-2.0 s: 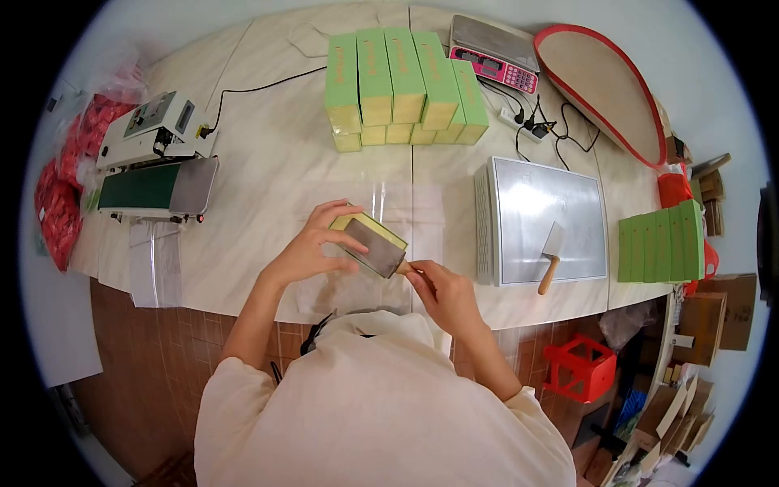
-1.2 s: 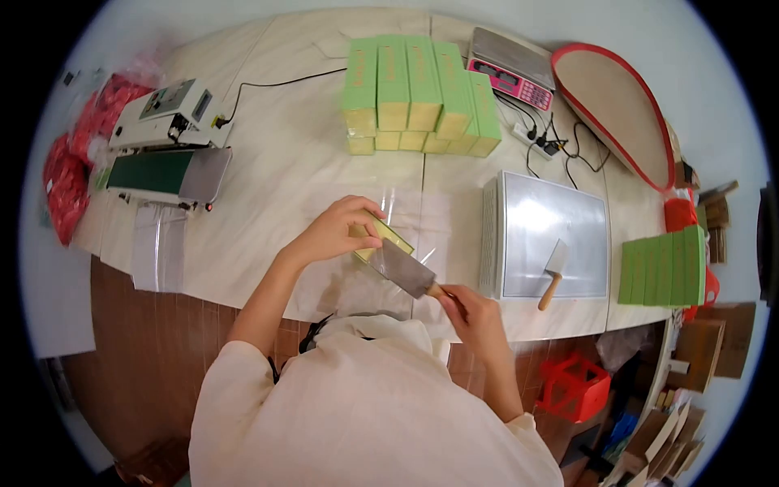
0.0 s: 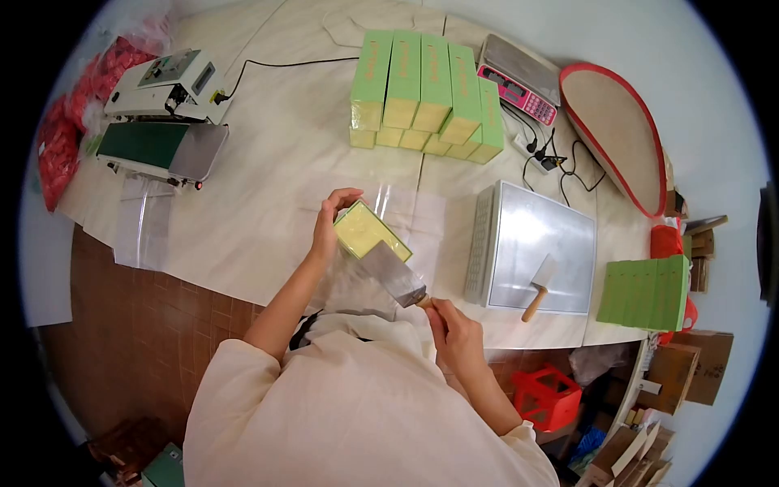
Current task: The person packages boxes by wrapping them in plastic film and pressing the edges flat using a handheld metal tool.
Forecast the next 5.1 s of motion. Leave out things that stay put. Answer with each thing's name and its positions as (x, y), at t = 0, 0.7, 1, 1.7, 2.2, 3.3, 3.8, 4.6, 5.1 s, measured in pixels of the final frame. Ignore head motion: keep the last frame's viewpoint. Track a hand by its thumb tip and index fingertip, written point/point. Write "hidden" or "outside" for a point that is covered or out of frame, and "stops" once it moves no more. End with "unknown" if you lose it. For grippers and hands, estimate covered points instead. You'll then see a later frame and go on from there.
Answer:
green box with yellow ends: (368, 236) (384, 241) (388, 243) (387, 247) (386, 244) (364, 239) (388, 227) (497, 105) (482, 115)
metal spatula with wooden handle: (405, 286) (397, 266) (384, 254) (390, 259) (390, 260) (520, 267) stops
left hand: (324, 197)/(359, 191) (318, 202)/(366, 198) (319, 202)/(367, 201) (325, 202)/(369, 205) (324, 200)/(367, 202) (323, 196)/(362, 199) (359, 169)/(390, 179) (350, 232)/(352, 223) (359, 250)/(363, 233)
right hand: (427, 310)/(432, 305) (421, 291)/(426, 283) (405, 273)/(408, 269) (409, 280)/(416, 279) (410, 281)/(418, 280) (522, 281)/(521, 286) (376, 260)/(404, 240) (500, 92)/(528, 90) (525, 187)/(528, 181)

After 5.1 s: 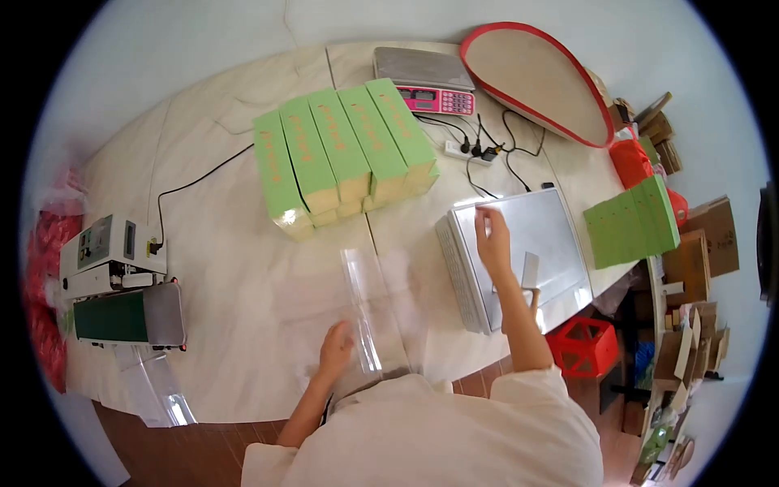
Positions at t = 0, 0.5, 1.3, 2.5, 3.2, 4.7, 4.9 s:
green box with yellow ends: (660, 214) (660, 214) (660, 214) (660, 214) hidden (649, 243) (651, 249)
left hand: (351, 337)/(348, 320) (382, 370)/(385, 347) (396, 370)/(394, 350) (472, 314)/(469, 301) (608, 253)/(593, 248) (660, 252)/(638, 239) (667, 266)/(642, 244)
right hand: (479, 216)/(479, 206) (402, 386)/(401, 375) (635, 276)/(652, 270) (648, 285)/(651, 283) unknown

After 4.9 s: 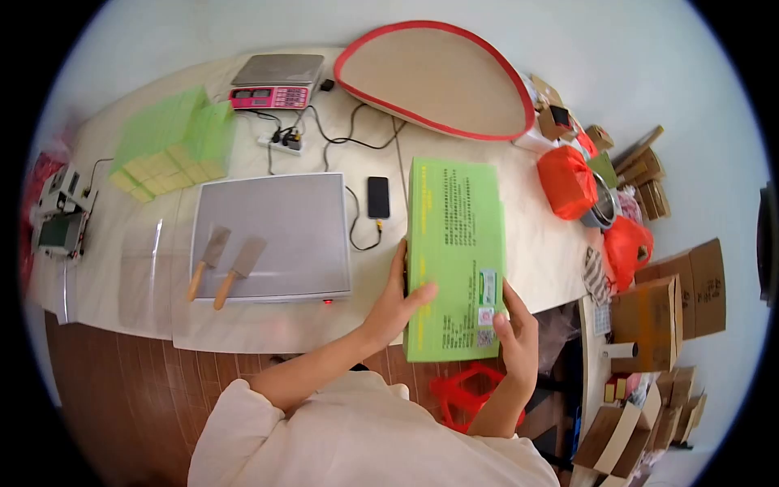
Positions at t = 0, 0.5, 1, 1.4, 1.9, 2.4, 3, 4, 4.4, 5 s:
green box with yellow ends: (454, 258) (216, 396) (125, 369) (142, 313) (146, 289) (122, 264) (128, 264) (145, 273) stops
clear plastic film sheet: (148, 274) (148, 274) (148, 274) (148, 274) (158, 285) (153, 277) (160, 282) (163, 280) (165, 276) (157, 275)
left hand: (438, 285)/(405, 239) (125, 354)/(157, 313) (106, 374)/(116, 360) (128, 318)/(126, 307) (136, 317)/(130, 296) (128, 293)/(123, 272) (134, 293)/(127, 271) (127, 285)/(131, 286) (127, 282)/(130, 286) (121, 280)/(125, 280)
right hand: (487, 315)/(497, 279) (207, 388)/(197, 360) (124, 374)/(121, 339) (135, 317)/(150, 290) (143, 299)/(159, 274) (119, 279)/(122, 252) (126, 282)/(125, 254) (160, 304)/(171, 291) (172, 320)/(180, 314) (165, 306)/(171, 292)

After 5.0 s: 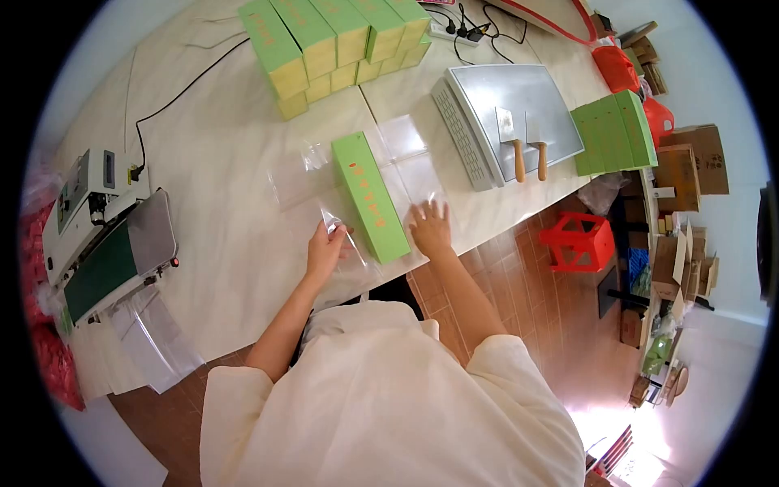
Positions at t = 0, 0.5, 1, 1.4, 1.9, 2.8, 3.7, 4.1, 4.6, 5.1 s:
green box with yellow ends: (369, 198) (367, 201) (367, 197) (365, 197) (365, 195) (362, 189) (474, 114) (400, 132) (390, 220) (391, 219)
clear plastic film sheet: (355, 202) (358, 202) (355, 202) (364, 203) (364, 203) (364, 203) (364, 203) (395, 156) (353, 209) (373, 218)
left hand: (342, 226)/(340, 224) (352, 216)/(351, 226) (332, 181)/(325, 187) (333, 141)/(324, 126) (357, 181)/(332, 170) (354, 185)/(334, 178) (352, 226)/(349, 211) (331, 222)/(343, 218) (304, 239)/(294, 239) (341, 174)/(338, 154)
right hand: (410, 225)/(412, 205) (387, 250)/(403, 227) (367, 261)/(374, 256) (386, 255)/(393, 257) (390, 253)/(395, 257) (360, 218)/(365, 183) (497, 134)/(511, 106) (435, 171)/(415, 130) (416, 233)/(381, 232) (415, 241)/(381, 235)

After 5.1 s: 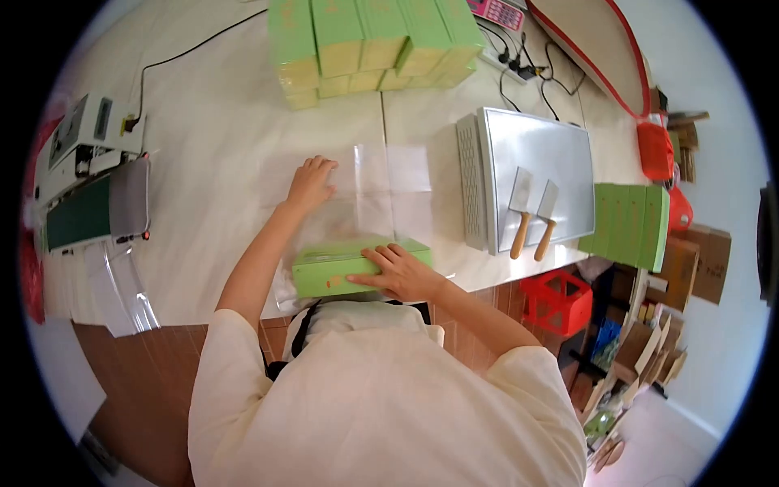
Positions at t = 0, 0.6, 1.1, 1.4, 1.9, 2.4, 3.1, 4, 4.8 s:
green box with yellow ends: (362, 268) (358, 269) (356, 266) (354, 251) stops
clear plastic film sheet: (359, 225) (361, 217) (360, 228) (354, 228) (350, 236) (345, 239) (344, 247) (349, 248) (347, 239)
left hand: (331, 188)/(334, 166) (337, 196)/(338, 185) (337, 224)/(345, 217) (327, 239)/(344, 225) (327, 255)/(341, 242) (339, 275)/(348, 248) (333, 274)/(327, 272) (332, 271)/(325, 269) (331, 259)/(325, 254)
right hand: (383, 288)/(348, 278) (382, 288)/(346, 280) (382, 283)/(344, 274) (372, 266)/(338, 253) (368, 264)/(347, 249) (371, 266)/(355, 245) (389, 279)/(390, 273) (437, 263)/(440, 262) (357, 255)/(363, 249)

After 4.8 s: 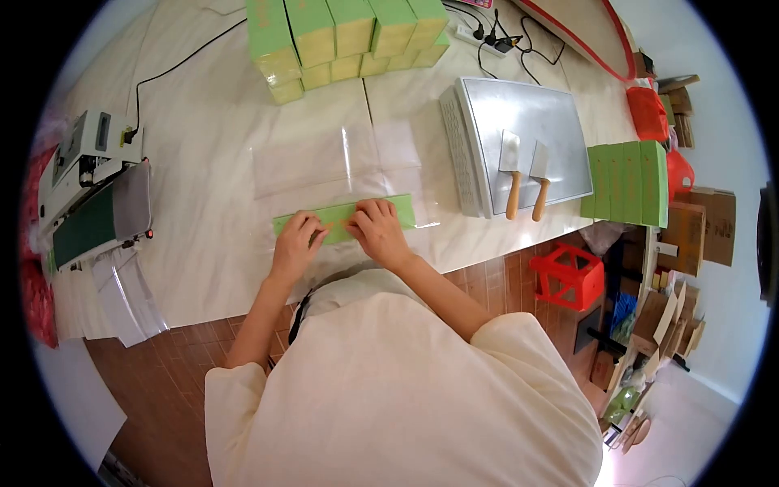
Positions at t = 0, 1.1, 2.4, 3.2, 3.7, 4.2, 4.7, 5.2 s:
left hand: (325, 234)/(318, 229) (286, 240)/(281, 239) (286, 233)/(278, 234) (286, 234)/(281, 232) (237, 226)/(236, 219) (272, 224)/(275, 225) stops
right hand: (350, 227)/(354, 220) (379, 233)/(379, 229) (379, 210)/(383, 206) (335, 247)/(316, 227) (326, 242)/(305, 222) stops

